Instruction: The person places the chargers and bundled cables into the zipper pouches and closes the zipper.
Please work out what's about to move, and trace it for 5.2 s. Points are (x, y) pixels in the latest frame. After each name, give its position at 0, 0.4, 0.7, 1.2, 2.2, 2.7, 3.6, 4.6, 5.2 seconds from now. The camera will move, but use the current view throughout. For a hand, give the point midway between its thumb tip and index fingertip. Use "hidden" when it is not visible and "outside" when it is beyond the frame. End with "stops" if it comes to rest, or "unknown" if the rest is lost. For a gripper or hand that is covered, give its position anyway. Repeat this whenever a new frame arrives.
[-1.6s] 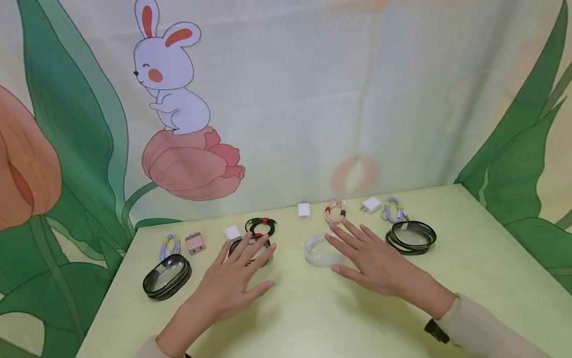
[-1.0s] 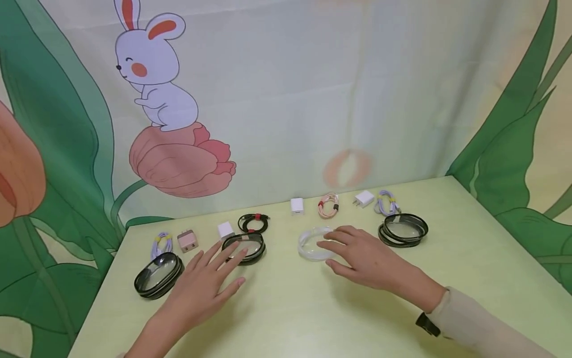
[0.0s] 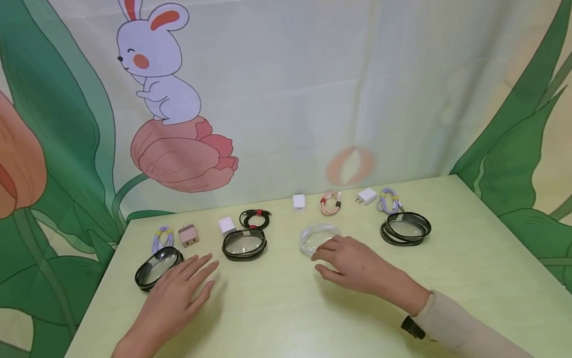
left hand: (219, 262) (208, 267) (199, 269) (194, 269) (178, 266) (176, 265) (166, 267) (177, 262) (179, 261)
right hand: (306, 254) (301, 255) (292, 254) (282, 253) (257, 258) (250, 259) (234, 261) (221, 264) (202, 255)

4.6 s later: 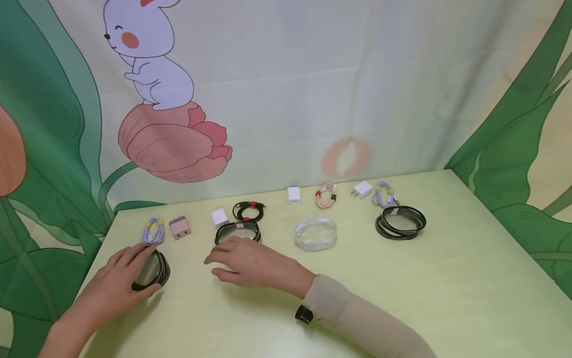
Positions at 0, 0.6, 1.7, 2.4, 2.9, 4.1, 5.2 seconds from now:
black zipper pouch with clear lid: (151, 271) (150, 269) (141, 271) (138, 274) (137, 274) (139, 275) (146, 273)
coiled purple cable with yellow ties: (153, 232) (153, 232) (153, 232) (153, 232) (151, 232) (165, 235) (165, 231)
left hand: (167, 256) (170, 255) (157, 257) (154, 258) (152, 259) (155, 258) (161, 255)
right hand: (213, 257) (194, 248) (182, 242) (163, 238) (161, 236) (175, 230) (178, 225)

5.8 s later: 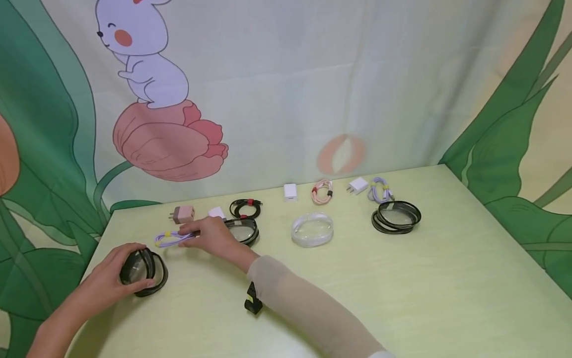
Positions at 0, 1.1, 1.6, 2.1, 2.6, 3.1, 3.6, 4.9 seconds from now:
coiled purple cable with yellow ties: (173, 239) (159, 266) (158, 265) (153, 265) (153, 272) stops
right hand: (185, 232) (168, 260) (171, 253) (169, 251) (168, 262) (174, 260) (173, 263) (187, 218)

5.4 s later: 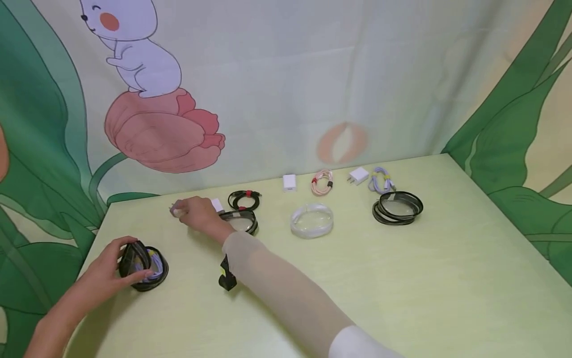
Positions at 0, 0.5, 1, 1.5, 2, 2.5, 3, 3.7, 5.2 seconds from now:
pink charger plug: (178, 210) (178, 208) (175, 220) (175, 219) (175, 220) (167, 224) (168, 233) (164, 248) (159, 257)
right hand: (185, 210) (187, 204) (185, 213) (184, 214) (182, 215) (176, 219) (178, 227) (173, 241) (170, 251)

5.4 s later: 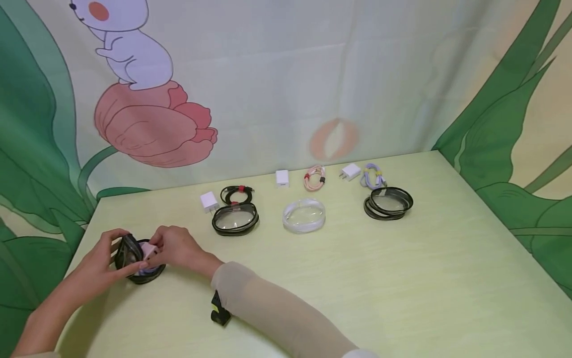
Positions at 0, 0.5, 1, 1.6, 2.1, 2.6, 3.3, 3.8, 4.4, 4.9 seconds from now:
black zipper pouch with clear lid: (139, 260) (140, 260) (142, 259) (142, 259) (145, 254) (146, 257) (149, 258) (152, 257) (153, 258) (155, 251)
left hand: (145, 239) (145, 239) (155, 240) (156, 242) (152, 257) (153, 263) (158, 258) (160, 255) (161, 254) (166, 248)
right hand: (160, 247) (158, 247) (160, 246) (174, 228) (178, 225) (179, 235) (178, 236) (180, 235) (185, 244) (183, 233)

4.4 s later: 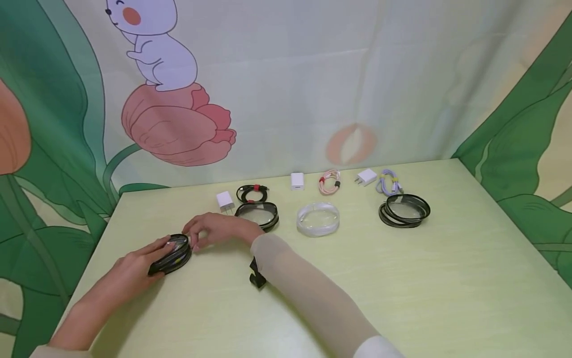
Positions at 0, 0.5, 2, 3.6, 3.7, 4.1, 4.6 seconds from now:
black zipper pouch with clear lid: (170, 254) (172, 246) (175, 249) (176, 248) (174, 247) (175, 244) (174, 238)
left hand: (177, 250) (182, 244) (180, 249) (186, 246) (185, 246) (183, 240) (189, 234)

